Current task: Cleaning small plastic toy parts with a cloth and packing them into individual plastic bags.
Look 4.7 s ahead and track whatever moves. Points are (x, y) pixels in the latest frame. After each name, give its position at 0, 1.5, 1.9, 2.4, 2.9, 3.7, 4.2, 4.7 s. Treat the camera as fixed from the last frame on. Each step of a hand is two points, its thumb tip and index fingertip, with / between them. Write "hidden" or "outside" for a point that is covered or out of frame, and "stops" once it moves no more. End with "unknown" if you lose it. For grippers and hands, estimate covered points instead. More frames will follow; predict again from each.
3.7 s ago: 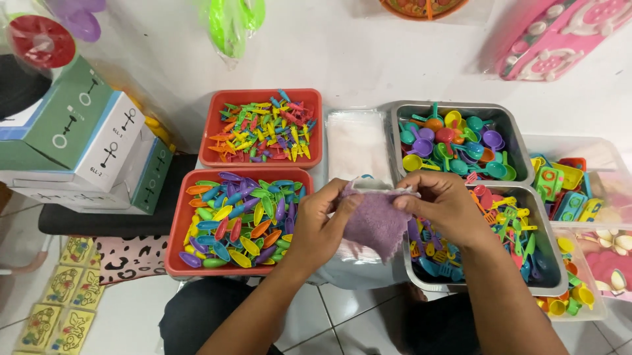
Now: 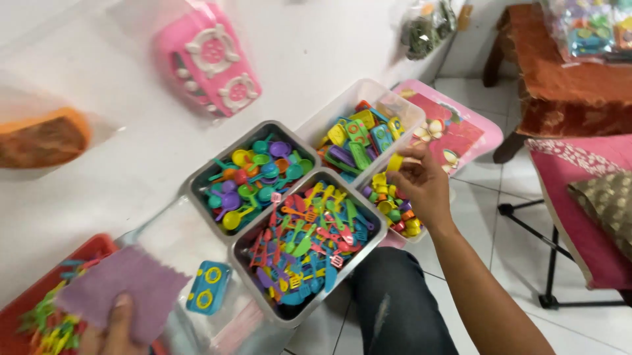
purple cleaning cloth: (126, 290) (105, 347) (104, 306) (113, 332) (105, 317) (94, 313) (167, 284) (133, 300)
small yellow toy pot: (395, 164) (152, 310) (150, 301) (151, 287) (160, 286) (148, 299) (160, 290) (172, 281)
left hand: (126, 308)/(127, 297) (90, 350)/(122, 332) (108, 331)/(134, 318) (88, 329)/(121, 336) (99, 341)/(142, 347) (111, 339)/(137, 333) (153, 345)/(122, 304) (142, 328)/(175, 317)
right hand: (389, 178)/(397, 156) (173, 321)/(147, 295) (177, 308)/(144, 282) (166, 307)/(145, 275) (172, 301)/(155, 262) (176, 316)/(145, 284) (198, 259)/(195, 251) (183, 274)/(189, 267)

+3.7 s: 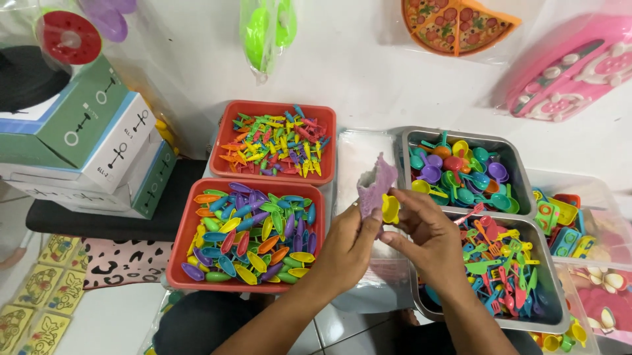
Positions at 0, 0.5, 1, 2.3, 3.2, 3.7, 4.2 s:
purple cleaning cloth: (375, 187) (416, 211) (393, 201) (375, 214) (365, 208) (322, 178) (318, 173)
small yellow toy pot: (389, 208) (399, 209) (409, 211) hidden (382, 210) (368, 196) (360, 190)
left hand: (378, 216)/(383, 226) (401, 246)/(406, 200) (393, 226)/(403, 238) (382, 205)/(382, 198) (371, 215)/(358, 226) (315, 162)/(317, 162) (301, 159)/(310, 158)
right hand: (386, 235)/(392, 195) (425, 210)/(435, 204) (413, 211)/(427, 212) (377, 238)/(388, 197) (386, 225)/(381, 223) (374, 205)/(375, 201) (458, 188)/(458, 180)

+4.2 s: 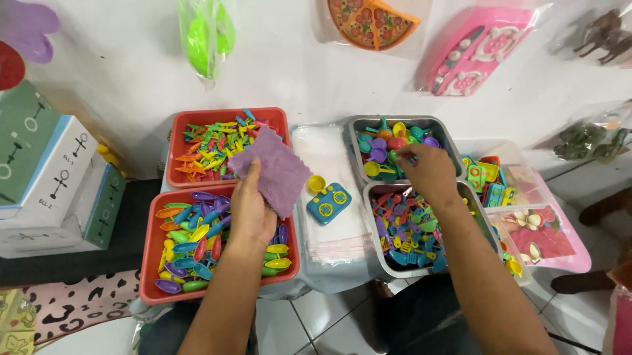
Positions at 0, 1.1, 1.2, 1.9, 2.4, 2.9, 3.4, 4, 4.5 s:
purple cleaning cloth: (273, 170) (294, 175) (295, 176) (335, 188) (346, 205) (343, 216) (357, 212) (349, 208) (352, 206)
left hand: (254, 158)/(262, 157) (286, 162)/(291, 164) (287, 163)/(291, 166) (319, 197)/(335, 179) (335, 185)/(338, 203) (338, 196)/(339, 203) (352, 200)/(344, 203) (347, 211)/(349, 200) (351, 200)/(350, 196)
right hand: (399, 164)/(398, 157) (390, 161)/(398, 148) (395, 164)/(399, 156) (354, 193)/(356, 185) (362, 221)/(359, 211) (361, 222)/(356, 215) (357, 201)/(353, 201) (357, 203)/(352, 204) (368, 202)/(363, 198)

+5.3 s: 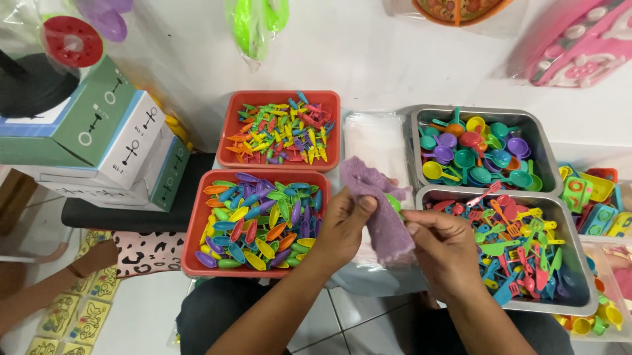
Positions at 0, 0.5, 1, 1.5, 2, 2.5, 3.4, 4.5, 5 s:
purple cleaning cloth: (379, 209) (400, 218) (408, 214) (400, 222) (332, 164) (338, 172) (355, 173) (375, 181) (382, 190)
small green toy pan: (393, 203) (401, 192) (409, 195) (411, 203) (436, 196) (387, 184) (382, 169) stops
blue toy cutlery set: hidden hidden hidden hidden hidden hidden hidden (512, 204) (429, 207)
left hand: (371, 201)/(383, 195) (402, 216)/(400, 201) (412, 222)/(416, 211) (408, 221)/(383, 232) (319, 171)/(338, 155) (323, 163)/(335, 154) (344, 165)/(352, 164) (367, 181)/(374, 178) (391, 201)/(388, 195)
right hand: (410, 230)/(404, 215) (412, 227)/(410, 210) (417, 211)/(420, 205) (413, 219)/(409, 201) (431, 208)/(439, 198) (388, 212)/(406, 172) (480, 231)/(489, 217) (552, 185)/(553, 179) (444, 173)/(441, 164)

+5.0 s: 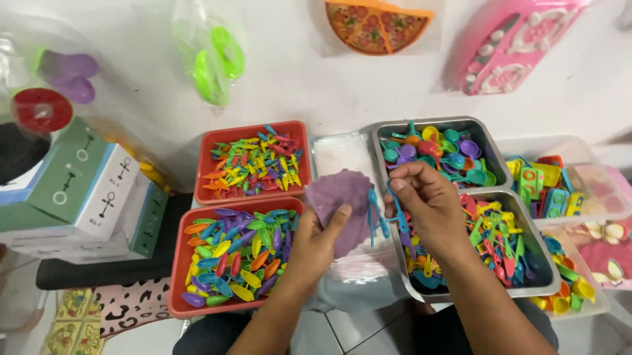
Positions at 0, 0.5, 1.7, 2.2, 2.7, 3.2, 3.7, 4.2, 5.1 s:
purple cleaning cloth: (343, 205) (319, 196) (344, 201) (363, 216) (357, 232) (352, 227) (353, 226) (354, 226) (334, 205)
blue toy cutlery set: (386, 214) (353, 201) (374, 209) (380, 219) (383, 238) (378, 241) (385, 209) (374, 195) (382, 180)
left hand: (352, 213)/(349, 209) (349, 206)/(334, 190) (359, 213)/(349, 232) (355, 229)/(362, 240) (359, 218)/(349, 239) (360, 215)/(362, 224) (359, 222)/(355, 214) (360, 216)/(359, 203) (327, 197)/(329, 197)
right hand: (394, 182)/(390, 175) (372, 203)/(373, 167) (387, 204)/(386, 193) (384, 210)/(382, 198) (375, 217)/(370, 205) (373, 221)/(362, 202) (381, 217)/(380, 203) (375, 203)/(384, 190) (394, 191)/(397, 187)

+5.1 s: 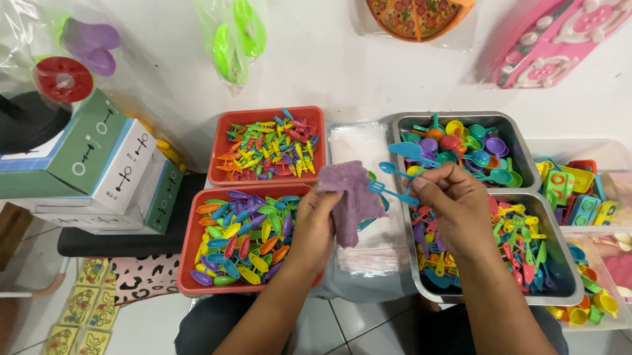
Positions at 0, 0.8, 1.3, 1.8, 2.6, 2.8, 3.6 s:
purple cleaning cloth: (350, 197) (366, 207) (375, 219) (370, 222) (368, 212) (361, 210) (363, 224)
blue toy cutlery set: (403, 173) (389, 173) (402, 234) (403, 222) (404, 205) (389, 208) (383, 203)
left hand: (342, 188)/(345, 188) (368, 201)/(371, 201) (382, 216)/(371, 230) (381, 221)/(364, 234) (383, 205)/(379, 210) (383, 215)/(380, 203) (366, 206)/(370, 196)
right hand: (415, 185)/(418, 181) (380, 201)/(400, 186) (391, 209)/(391, 183) (405, 192)/(403, 186) (422, 177)/(421, 172) (395, 193)/(395, 174) (388, 205)/(387, 204)

